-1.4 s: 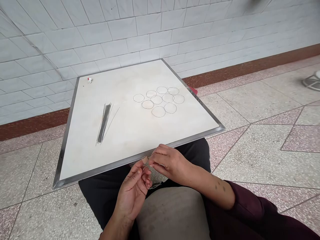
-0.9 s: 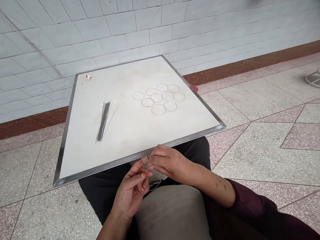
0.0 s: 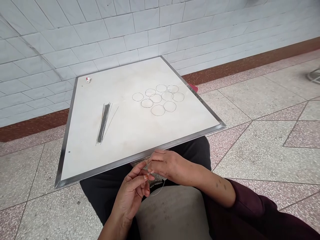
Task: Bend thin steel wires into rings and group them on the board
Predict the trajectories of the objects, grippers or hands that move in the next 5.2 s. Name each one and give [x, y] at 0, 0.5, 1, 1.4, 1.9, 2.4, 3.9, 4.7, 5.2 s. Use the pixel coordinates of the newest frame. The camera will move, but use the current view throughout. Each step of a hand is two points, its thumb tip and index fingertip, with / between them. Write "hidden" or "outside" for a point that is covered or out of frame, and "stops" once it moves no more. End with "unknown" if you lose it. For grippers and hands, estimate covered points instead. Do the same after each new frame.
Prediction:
thin steel wire loop: [154, 180] [153, 180] [153, 179] [154, 181] [158, 181] [156, 184] [159, 179] [151, 168] [154, 167]
left hand: [149, 175]/[148, 163] [148, 173]/[147, 164] [150, 174]/[148, 161] [153, 174]/[150, 163] [152, 175]/[147, 162] [149, 172]/[146, 160] [147, 174]/[145, 157] [140, 170]/[130, 152] [144, 170]/[139, 153]
right hand: [152, 171]/[151, 174] [151, 173]/[149, 174] [152, 173]/[150, 176] [150, 178]/[150, 177] [152, 181]/[152, 179] [152, 179]/[150, 177] [147, 169]/[146, 172] [155, 198]/[141, 152] [156, 189]/[145, 151]

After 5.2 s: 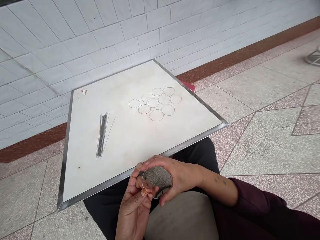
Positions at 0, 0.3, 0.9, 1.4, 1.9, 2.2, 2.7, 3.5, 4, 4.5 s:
thin steel wire loop: [157, 183] [160, 179] [154, 179] [156, 176] [156, 173] [156, 175] [159, 179] [157, 177] [153, 183] [152, 183]
left hand: [146, 187]/[140, 168] [150, 187]/[146, 171] [145, 188]/[135, 165] [146, 187]/[140, 164] [148, 183]/[143, 162] [148, 183]/[142, 164] [150, 189]/[143, 172] [138, 182]/[145, 173] [134, 176]/[145, 162] [134, 175]/[145, 161]
right hand: [162, 209]/[144, 168] [164, 207]/[147, 163] [164, 222]/[147, 156] [164, 214]/[150, 155] [160, 202]/[149, 153] [159, 200]/[149, 156] [161, 209]/[151, 161] [159, 205]/[150, 158] [155, 209]/[145, 166] [155, 210]/[143, 169]

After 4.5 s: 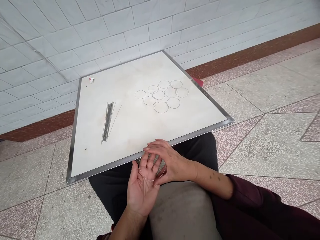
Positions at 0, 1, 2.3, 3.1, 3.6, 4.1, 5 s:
thin steel wire loop: [153, 165] [152, 165] [154, 158] [157, 163] [160, 165] [160, 168] [160, 168]
left hand: [136, 157]/[148, 146] [138, 157]/[150, 146] [142, 161]/[149, 153] [145, 163]/[151, 170] [147, 158]/[153, 164] [149, 159]/[152, 172] [152, 156]/[153, 171]
right hand: [153, 189]/[146, 152] [150, 184]/[145, 151] [149, 177]/[156, 135] [158, 152]/[150, 151] [151, 155]/[150, 156] [150, 159]/[148, 159] [153, 159]/[151, 160]

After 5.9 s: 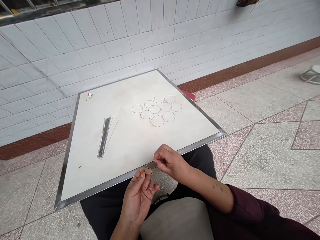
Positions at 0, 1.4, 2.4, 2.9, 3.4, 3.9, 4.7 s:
thin steel wire loop: [156, 178] [157, 182] [157, 182] [158, 185] [157, 182] [157, 182] [163, 185]
left hand: [146, 172]/[148, 173] [146, 170]/[150, 178] [142, 164]/[161, 166] [149, 168]/[167, 170] [145, 166]/[167, 167] [146, 167]/[161, 163] [155, 176]/[161, 179]
right hand: [158, 160]/[157, 163] [158, 163]/[158, 166] [156, 166]/[155, 168] [154, 169]/[155, 172] [156, 167]/[156, 169] [156, 167]/[157, 169] [155, 175]/[155, 176]

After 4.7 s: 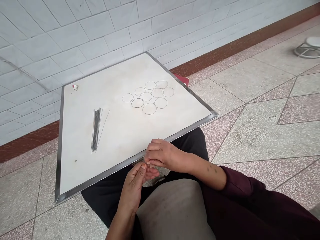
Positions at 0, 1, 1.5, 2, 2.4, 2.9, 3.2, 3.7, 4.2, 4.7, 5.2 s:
thin steel wire loop: [155, 171] [156, 168] [149, 162] [148, 163] [149, 162] [149, 163] [149, 163] [148, 162] stops
left hand: [146, 164]/[153, 165] [147, 165]/[151, 169] [141, 162]/[141, 166] [138, 162]/[137, 166] [139, 163]/[138, 169] [139, 163]/[138, 169] [138, 162]/[138, 166] [137, 162]/[138, 165] stops
right hand: [146, 163]/[147, 163] [149, 160]/[146, 163] [149, 185]/[138, 146] [150, 187]/[139, 149] [150, 184]/[139, 148] [151, 185]/[139, 145] [152, 186]/[142, 142] [149, 185]/[138, 144] [147, 181]/[137, 147] [148, 182]/[138, 151] [148, 181]/[138, 150]

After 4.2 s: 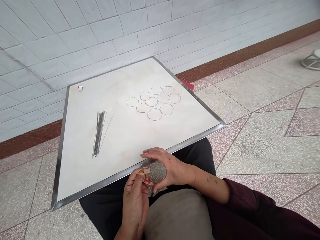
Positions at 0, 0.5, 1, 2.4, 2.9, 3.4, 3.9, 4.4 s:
left hand: [144, 170]/[145, 176] [144, 172]/[145, 177] [143, 172]/[146, 176] [134, 165]/[146, 157] [134, 167]/[145, 160] [140, 176]/[147, 171] [141, 175]/[146, 177] [142, 173]/[145, 176]
right hand: [153, 195]/[143, 157] [153, 196]/[144, 161] [153, 195]/[144, 160] [151, 196]/[141, 163] stops

